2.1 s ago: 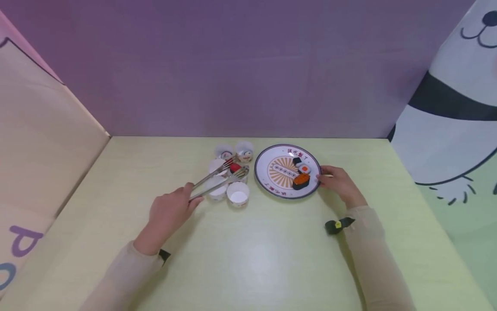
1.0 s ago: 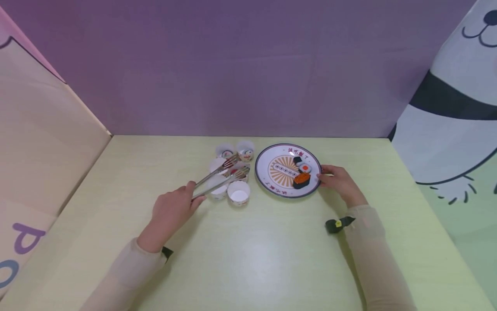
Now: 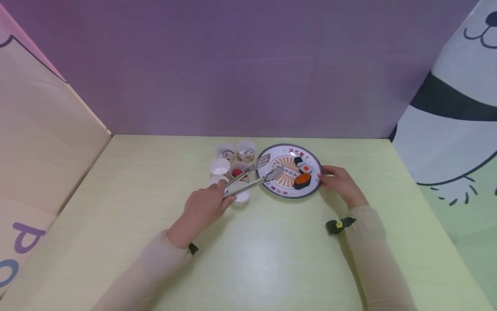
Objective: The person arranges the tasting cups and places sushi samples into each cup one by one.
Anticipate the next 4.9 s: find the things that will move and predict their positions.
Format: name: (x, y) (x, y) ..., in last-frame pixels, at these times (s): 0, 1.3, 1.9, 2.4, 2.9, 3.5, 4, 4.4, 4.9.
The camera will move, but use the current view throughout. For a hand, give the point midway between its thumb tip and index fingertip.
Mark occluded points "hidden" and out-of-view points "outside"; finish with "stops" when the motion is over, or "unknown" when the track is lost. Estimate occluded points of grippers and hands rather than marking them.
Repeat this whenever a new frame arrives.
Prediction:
metal tongs: (248, 180) (279, 185) (283, 186) (282, 186) (282, 186) (280, 186) (276, 182) (264, 177) (246, 171)
orange roe sushi with black wrap: (302, 181) (302, 181) (302, 179) (300, 177) (300, 178) (300, 178) (297, 173) (285, 165) (268, 159)
left hand: (230, 193) (260, 199) (266, 196) (266, 198) (266, 199) (264, 197) (259, 194) (250, 188) (230, 184)

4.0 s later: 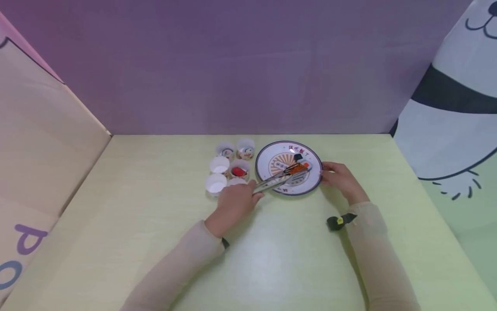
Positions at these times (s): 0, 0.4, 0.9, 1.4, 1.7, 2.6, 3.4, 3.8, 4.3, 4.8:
metal tongs: (276, 180) (264, 175) (245, 170) (225, 167) (215, 169) (198, 172) (200, 174) (199, 173) (199, 173) (215, 173)
orange roe sushi with black wrap: (297, 170) (285, 163) (267, 157) (248, 152) (237, 153) (221, 157) (221, 160) (222, 165) stops
left hand: (259, 193) (249, 186) (229, 183) (208, 187) (199, 189) (180, 194) (182, 195) (181, 195) (182, 193) (199, 190)

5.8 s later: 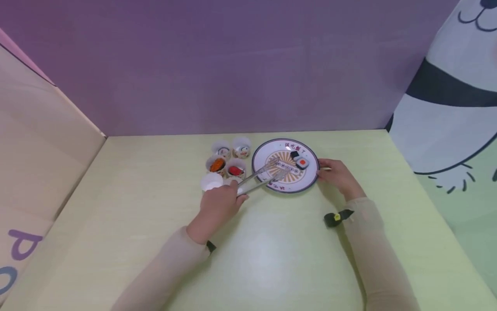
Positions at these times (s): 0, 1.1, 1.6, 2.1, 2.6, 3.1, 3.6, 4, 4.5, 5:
metal tongs: (259, 178) (282, 174) (287, 171) (287, 170) (284, 170) (279, 169) (269, 168) (254, 172) (236, 173) (221, 176)
white sushi roll with red center: (302, 162) (302, 162) (302, 162) (302, 162) (300, 162) (297, 160) (288, 159) (277, 163) (263, 163) (250, 167)
left hand: (242, 193) (264, 187) (270, 181) (272, 180) (268, 179) (263, 178) (249, 181) (237, 185) (220, 182) (202, 190)

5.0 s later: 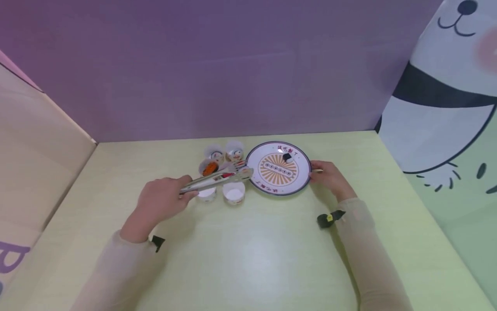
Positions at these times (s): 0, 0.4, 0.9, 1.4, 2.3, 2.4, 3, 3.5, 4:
metal tongs: (214, 180) (205, 184) (200, 188) (202, 192) (202, 188) (203, 187) (227, 179) (253, 173) (266, 168)
white sushi roll with red center: (243, 169) (236, 178) (233, 188) (234, 192) (233, 195) (233, 195) (233, 195) hidden hidden
left hand: (194, 194) (186, 197) (182, 198) (184, 201) (185, 199) (186, 198) (208, 191) (236, 186) (251, 182)

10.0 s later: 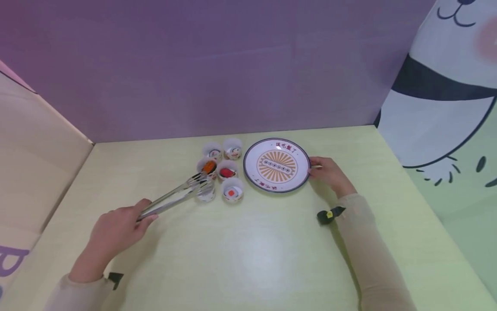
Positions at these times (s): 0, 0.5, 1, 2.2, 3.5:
metal tongs: (174, 198) (175, 198) (171, 195) (173, 168) (178, 181)
left hand: (156, 214) (156, 213) (153, 211) (164, 182) (174, 200)

